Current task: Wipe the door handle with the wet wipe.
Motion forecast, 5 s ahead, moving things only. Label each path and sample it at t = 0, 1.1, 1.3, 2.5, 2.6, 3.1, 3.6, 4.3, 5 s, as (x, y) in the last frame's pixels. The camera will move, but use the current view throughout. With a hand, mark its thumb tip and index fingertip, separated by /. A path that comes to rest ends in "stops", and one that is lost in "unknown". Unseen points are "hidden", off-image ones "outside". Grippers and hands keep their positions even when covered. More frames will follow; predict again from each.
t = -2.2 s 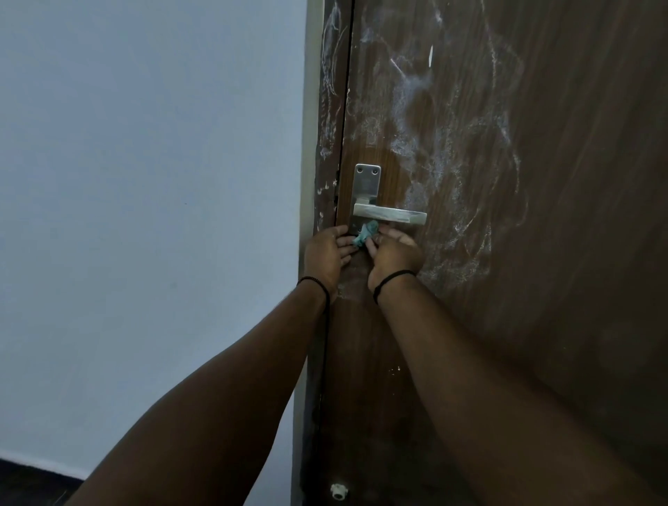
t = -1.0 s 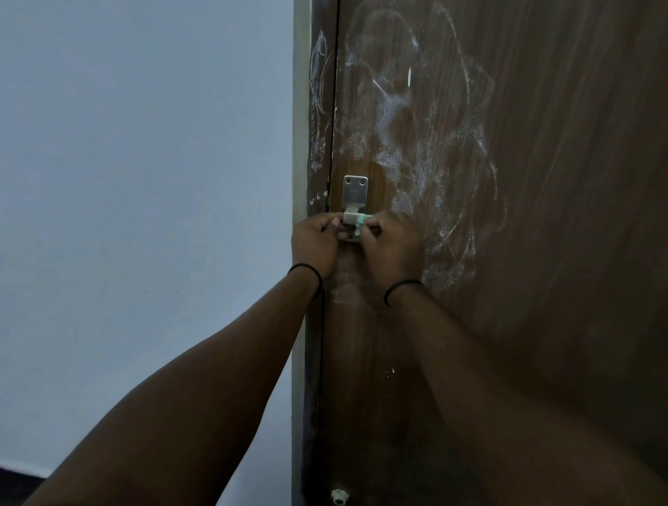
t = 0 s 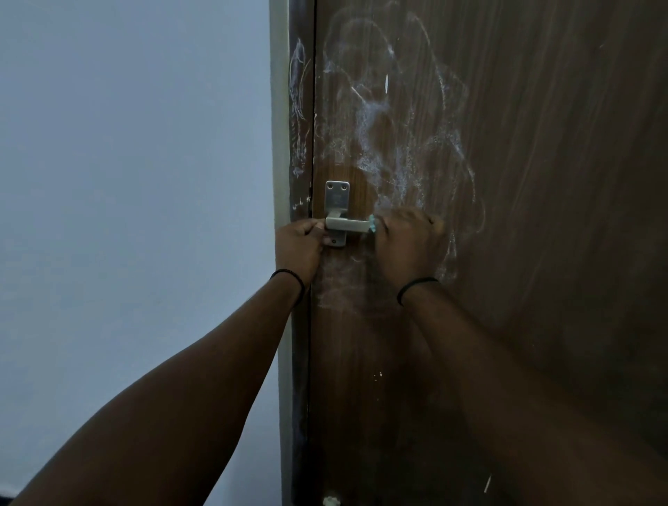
small green wet wipe: (373, 224) (385, 225) (341, 221) (355, 239) (340, 239) (349, 218) (339, 256) (349, 205) (351, 192)
left hand: (319, 225)/(330, 221) (325, 218)/(324, 223) (325, 221)/(325, 225) (332, 223)/(326, 211) (333, 221)/(327, 211) (334, 220)/(327, 211) (334, 222)/(328, 211) (332, 220)/(327, 189) (333, 222)/(329, 210)
right hand: (381, 219)/(373, 219) (386, 223)/(378, 233) (346, 212)/(346, 225) (359, 241)/(367, 232) (348, 236)/(358, 230) (354, 232)/(358, 228) (347, 257)/(346, 257) (359, 199)/(356, 204) (360, 186)/(354, 193)

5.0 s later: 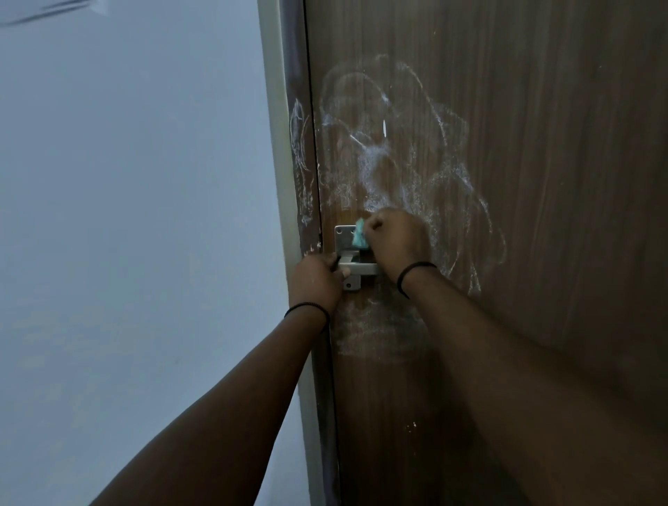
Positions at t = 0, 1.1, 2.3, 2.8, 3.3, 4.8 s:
small green wet wipe: (360, 235) (333, 223) (352, 295) (356, 298) (353, 286) (352, 304)
left hand: (345, 267)/(340, 254) (349, 269)/(341, 289) (341, 302)/(342, 296) (352, 297)/(352, 304) (342, 282)/(344, 285) (349, 313)/(352, 311)
right hand: (369, 228)/(364, 235) (347, 222)/(342, 229) (354, 307)/(355, 295) (355, 305)/(354, 302) (359, 299)/(359, 290) (360, 308)/(353, 308)

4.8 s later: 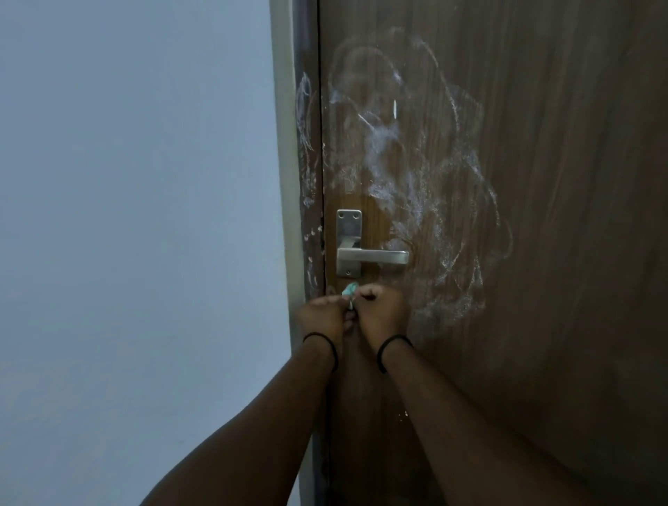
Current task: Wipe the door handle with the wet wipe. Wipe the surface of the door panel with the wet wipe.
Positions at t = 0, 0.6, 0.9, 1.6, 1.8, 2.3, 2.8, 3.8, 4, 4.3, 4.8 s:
small green wet wipe: (351, 291) (354, 197) (331, 180) (331, 168) (326, 191) (362, 203) (374, 187) (338, 130) (323, 156) (335, 107) (322, 101)
left hand: (348, 300)/(351, 298) (338, 231)/(342, 227) (358, 234)/(354, 211) (355, 236)/(352, 212) (356, 235)/(353, 212) (356, 233)/(352, 208) (356, 224)/(350, 199) (356, 217)/(353, 190) stops
right hand: (359, 296)/(351, 295) (367, 202)/(357, 191) (343, 185)/(342, 185) (344, 171)/(343, 171) (336, 201)/(329, 196) (377, 222)/(369, 212) (386, 189)/(381, 189) (358, 131)/(350, 131) (331, 164)/(326, 160) (353, 109)/(347, 113) (336, 103)/(331, 106)

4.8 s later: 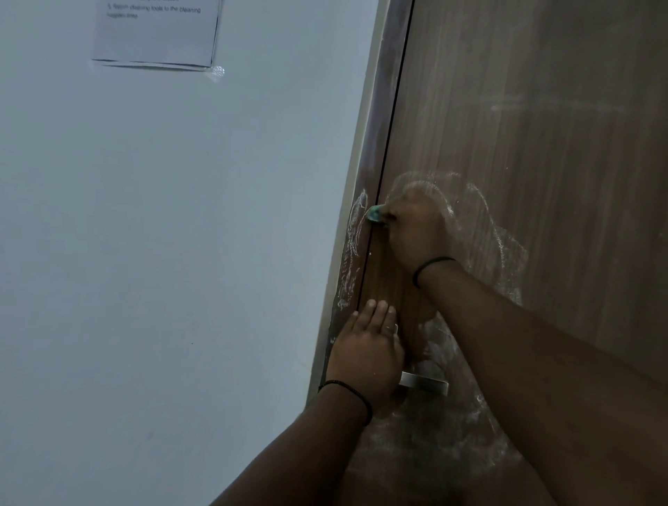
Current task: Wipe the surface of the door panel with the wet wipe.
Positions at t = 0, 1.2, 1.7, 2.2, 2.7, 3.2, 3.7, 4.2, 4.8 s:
small green wet wipe: (376, 214) (410, 188) (451, 182) (455, 230) (450, 221) (466, 186) (486, 208) (473, 244) (481, 296)
right hand: (389, 219)/(383, 220) (409, 220)/(418, 187) (441, 213)/(457, 180) (458, 263)/(462, 229) (450, 254)/(458, 220) (461, 214)/(473, 184) (475, 241)/(488, 208) (469, 280)/(480, 244) (488, 333)/(489, 295)

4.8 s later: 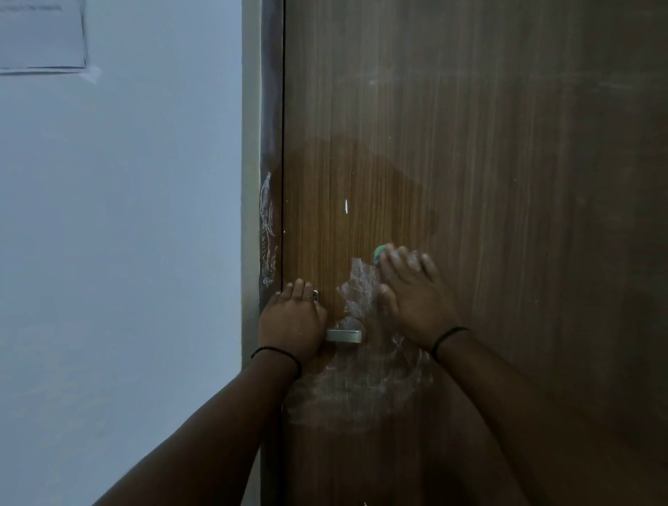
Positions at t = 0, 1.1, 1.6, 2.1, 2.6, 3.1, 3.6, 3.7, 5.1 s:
small green wet wipe: (381, 254) (347, 266) (346, 280) (398, 277) (359, 164) (404, 263) (414, 268) (404, 290) (369, 292)
left hand: (315, 302)/(308, 281) (313, 304)/(307, 281) (314, 305)/(307, 281) (331, 304)/(320, 279) (327, 302)/(320, 279) (326, 308)/(319, 283) (331, 310)/(319, 286) (331, 310)/(318, 286) (326, 313)/(319, 287)
right hand: (388, 284)/(389, 252) (354, 293)/(352, 265) (359, 307)/(354, 277) (402, 310)/(405, 279) (354, 198)/(364, 167) (400, 295)/(411, 265) (408, 302)/(420, 269) (401, 327)/(409, 292) (369, 326)/(375, 292)

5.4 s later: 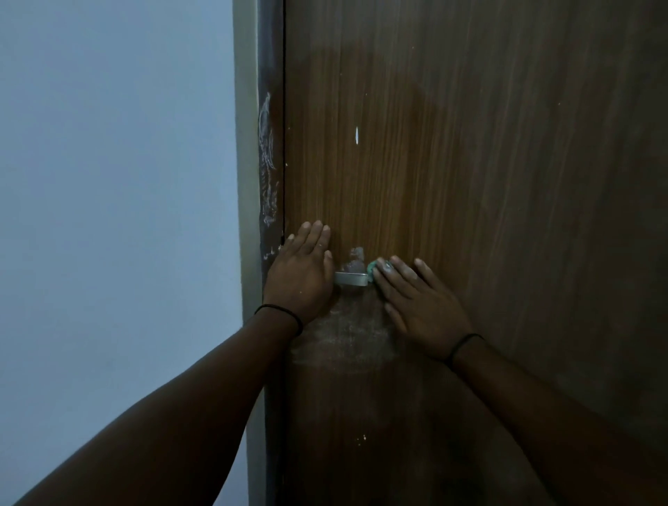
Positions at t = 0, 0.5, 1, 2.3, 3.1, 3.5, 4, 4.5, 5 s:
small green wet wipe: (373, 270) (351, 256) (346, 264) (422, 268) (427, 282) (424, 323) (432, 317) (387, 407) (378, 411)
left hand: (326, 252)/(324, 225) (317, 243)/(321, 222) (319, 246)/(321, 223) (341, 258)/(323, 226) (341, 258)/(323, 227) (336, 255)/(322, 227) (342, 272)/(331, 236) (374, 400)/(378, 385) (374, 418)/(371, 376)
right hand: (389, 302)/(382, 268) (356, 293)/(360, 256) (339, 306)/(347, 268) (403, 305)/(424, 271) (415, 318)/(432, 285) (441, 355)/(429, 323) (435, 317)/(426, 303) (390, 412)/(395, 396) (382, 420)/(385, 403)

